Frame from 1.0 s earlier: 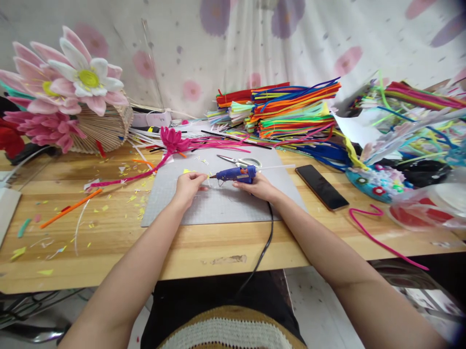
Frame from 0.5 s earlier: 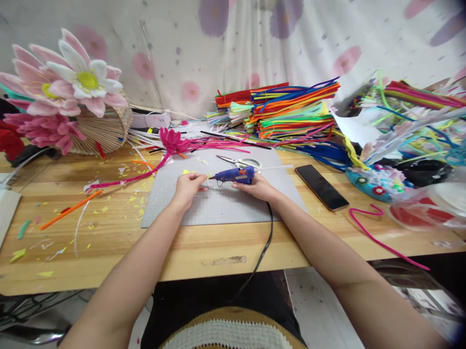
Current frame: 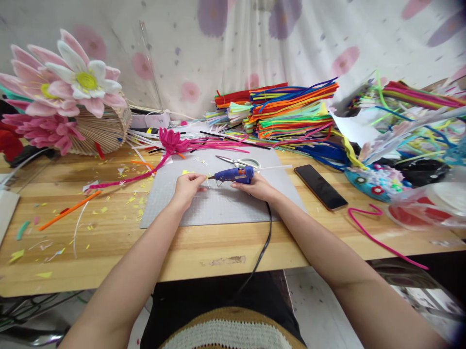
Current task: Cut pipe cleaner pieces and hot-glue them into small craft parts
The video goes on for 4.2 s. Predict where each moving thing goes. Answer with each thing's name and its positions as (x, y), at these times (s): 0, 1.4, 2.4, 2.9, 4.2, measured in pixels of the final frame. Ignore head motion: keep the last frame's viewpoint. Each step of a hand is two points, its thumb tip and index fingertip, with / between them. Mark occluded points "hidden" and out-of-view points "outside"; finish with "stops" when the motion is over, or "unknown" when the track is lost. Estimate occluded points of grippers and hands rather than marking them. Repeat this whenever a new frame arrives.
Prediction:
blue hot glue gun: (236, 175) (281, 154) (280, 159) stops
small white pipe cleaner piece: (206, 177) (204, 175) (201, 177) (201, 177) (197, 172)
left hand: (209, 176)/(207, 178) (208, 173)/(203, 176) (206, 173)/(201, 174) (206, 171)/(201, 176) (200, 170)/(195, 175)
right hand: (231, 186)/(231, 180) (272, 158)/(279, 163) (201, 179)/(205, 178) (202, 183)/(204, 182) (301, 182)/(315, 166)

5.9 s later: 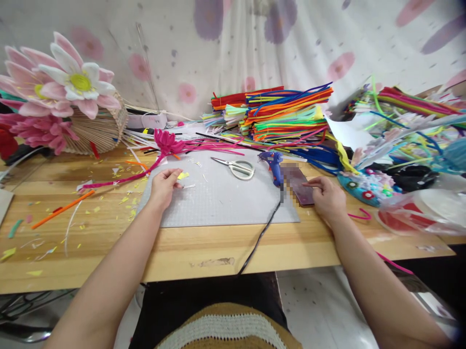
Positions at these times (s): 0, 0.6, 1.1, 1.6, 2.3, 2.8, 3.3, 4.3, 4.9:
small white pipe cleaner piece: (181, 172) (181, 172) (189, 176) (189, 178) (186, 174) stops
left hand: (183, 170)/(180, 172) (182, 170)/(176, 174) (188, 174)/(191, 173) (193, 178)/(185, 181) (188, 173)/(180, 177) (189, 173)/(181, 177) (185, 171)/(181, 175) (180, 172)/(181, 173) (184, 172)/(183, 171)
right hand: (316, 190)/(308, 183) (318, 192)/(309, 186) (307, 186)/(298, 186) (239, 182)/(231, 185) (284, 194)/(274, 193) (312, 195)/(317, 188) (312, 198)/(317, 189) (304, 186)/(302, 180) (309, 189)/(307, 184)

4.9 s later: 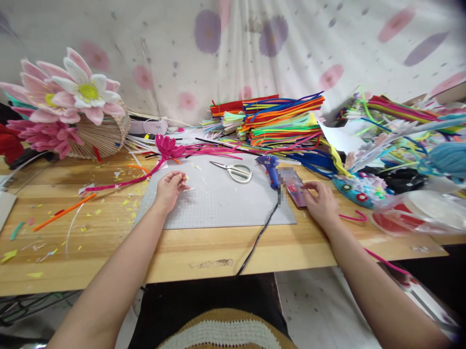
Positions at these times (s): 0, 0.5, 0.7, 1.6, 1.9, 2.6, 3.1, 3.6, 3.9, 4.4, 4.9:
left hand: (184, 175)/(183, 175) (183, 174)/(185, 174) (178, 172)/(179, 177) (177, 174)/(179, 175) (181, 173)/(182, 174) (193, 156)/(206, 167) (194, 161)/(197, 165) (161, 171)/(156, 167) (169, 166)/(166, 167) (200, 178)/(197, 183) (198, 180)/(197, 182)
right hand: (305, 191)/(303, 187) (310, 192)/(308, 189) (304, 195)/(301, 188) (302, 192)/(301, 186) (302, 191)/(302, 185) (227, 185)/(226, 180) (211, 167)/(213, 161) (210, 176)/(205, 171) (207, 174)/(206, 171) (199, 183)/(195, 182) (201, 180)/(196, 181)

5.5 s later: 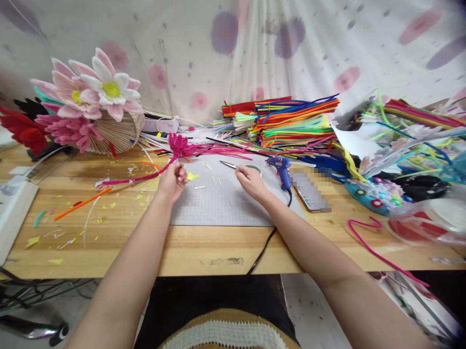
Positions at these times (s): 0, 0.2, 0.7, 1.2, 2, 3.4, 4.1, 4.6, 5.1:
short thin white pipe cleaner piece: hidden hidden hidden (217, 181) (204, 180) (205, 182) (202, 180) stops
left hand: (181, 164)/(182, 165) (166, 158)/(168, 165) (190, 177)/(189, 169) (187, 172)/(186, 164) (199, 187)/(204, 176) (208, 181)/(209, 182) (205, 179)/(206, 179) stops
right hand: (238, 174)/(238, 178) (247, 176)/(250, 181) (247, 172)/(245, 173) (228, 177)/(227, 173) (211, 185)/(205, 177) (249, 190)/(239, 183) (314, 192)/(308, 180) (257, 182)/(258, 175) (247, 174)/(249, 170)

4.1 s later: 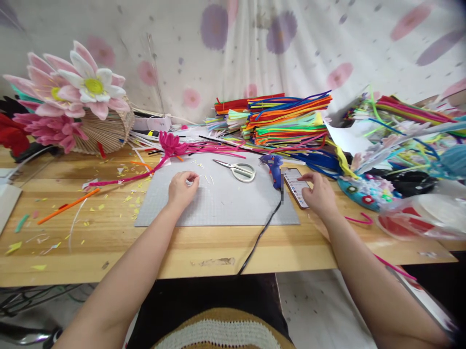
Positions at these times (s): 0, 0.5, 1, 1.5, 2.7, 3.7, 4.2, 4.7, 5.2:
blue hot glue gun: (274, 166) (274, 166) (274, 166) (274, 166) (268, 162) (251, 162) (247, 165) stops
short thin white pipe cleaner piece: (194, 180) (193, 180) (191, 179) (192, 180) (193, 178) (210, 173) (208, 174) stops
left hand: (196, 179)/(198, 179) (196, 179)/(198, 180) (195, 179)/(196, 179) (195, 178)/(196, 179) (196, 177)/(197, 178) (214, 171)/(214, 172) (212, 172)/(212, 174) stops
right hand: (306, 190)/(300, 178) (249, 181)/(250, 173) (239, 173)/(241, 169) (252, 184)/(251, 182) (260, 167)/(264, 166) (245, 169)/(243, 170) (242, 174)/(240, 174) (243, 172)/(243, 175) (241, 173)/(244, 180)

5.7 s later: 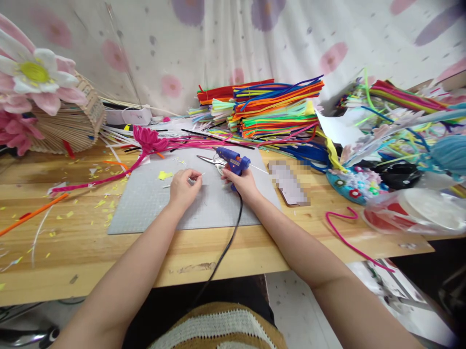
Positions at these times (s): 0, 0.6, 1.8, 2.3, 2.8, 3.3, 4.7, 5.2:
blue hot glue gun: (233, 160) (229, 162) (227, 163) (226, 167) stops
short thin white pipe cleaner piece: (198, 178) (212, 179) (197, 179) (193, 179) stops
left hand: (200, 178)/(201, 178) (210, 182)/(211, 182) (200, 177)/(200, 178) (196, 176)/(196, 177) stops
right hand: (222, 170)/(225, 170) (214, 178)/(220, 170) (219, 174)/(220, 172) (219, 176)/(220, 174) (221, 175)/(222, 176) (220, 176)/(223, 177) stops

